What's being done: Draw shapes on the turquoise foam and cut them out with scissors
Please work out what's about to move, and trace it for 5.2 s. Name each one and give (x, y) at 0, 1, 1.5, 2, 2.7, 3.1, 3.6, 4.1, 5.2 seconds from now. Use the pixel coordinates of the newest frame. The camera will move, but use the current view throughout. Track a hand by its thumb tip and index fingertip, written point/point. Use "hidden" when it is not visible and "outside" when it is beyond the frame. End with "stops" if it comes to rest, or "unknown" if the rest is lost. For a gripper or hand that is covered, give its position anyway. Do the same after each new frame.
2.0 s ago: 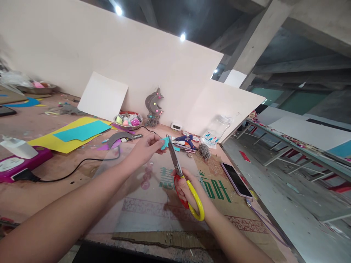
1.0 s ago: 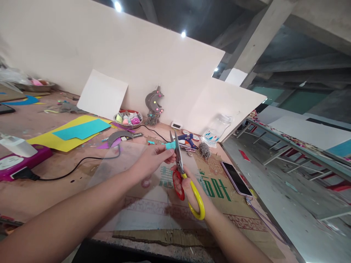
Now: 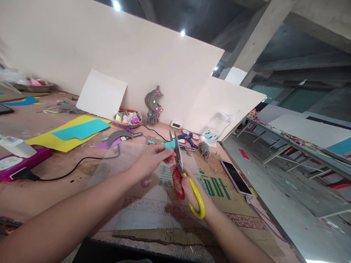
left hand: (178, 149)/(174, 158) (180, 150)/(175, 159) (177, 147)/(173, 157) (176, 148)/(171, 157) (172, 143)/(168, 154) (174, 146)/(170, 156) (173, 146)/(171, 156) (171, 146)/(169, 156) (171, 141)/(167, 150)

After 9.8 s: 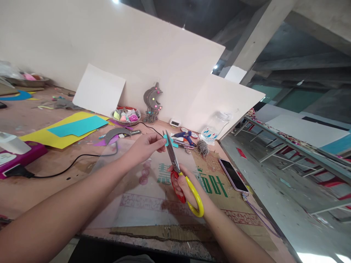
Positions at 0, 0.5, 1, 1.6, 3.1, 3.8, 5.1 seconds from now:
small turquoise foam piece: (166, 140) (166, 139) (166, 140) (168, 141) (173, 145) (172, 144) (170, 145)
left hand: (170, 140)/(163, 148) (169, 140)/(163, 148) (167, 139)/(162, 147) (166, 145)/(163, 151) (172, 145)/(166, 151) (173, 147)/(167, 153) (167, 144)/(165, 148)
right hand: (179, 175)/(170, 172) (179, 174)/(170, 173) (179, 175)/(169, 173) (182, 174)/(170, 170) (186, 175)/(170, 171) (183, 174)/(170, 171) (183, 175)/(170, 172)

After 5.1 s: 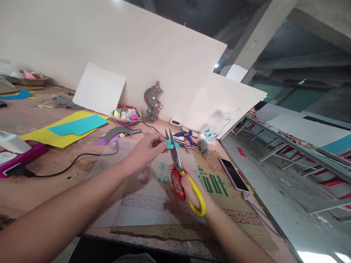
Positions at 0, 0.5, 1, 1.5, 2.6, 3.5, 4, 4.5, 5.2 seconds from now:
left hand: (168, 144)/(166, 147) (169, 145)/(166, 150) (170, 145)/(167, 150) (170, 144)/(166, 149) (169, 144)/(166, 149) (174, 143)/(166, 150) (177, 148)/(169, 152) (175, 148)/(168, 151) (172, 143)/(167, 147)

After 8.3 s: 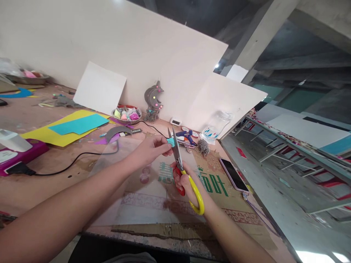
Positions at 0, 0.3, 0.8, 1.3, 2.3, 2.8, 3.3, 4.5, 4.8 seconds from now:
scissors with red and yellow handles: (183, 172) (183, 172) (183, 172) (183, 172) (182, 172) (182, 172) (182, 172) (185, 166) (192, 162)
small turquoise foam piece: (171, 142) (170, 142) (171, 143) (171, 143) (170, 144) (169, 145) (169, 145) (155, 138) (144, 144)
left hand: (175, 145)/(168, 150) (173, 142)/(168, 147) (173, 144)/(168, 148) (173, 144)/(167, 149) (173, 142)/(167, 147) (173, 142)/(166, 147) (172, 141)/(166, 147) (154, 138)/(151, 145) (142, 143)/(140, 146)

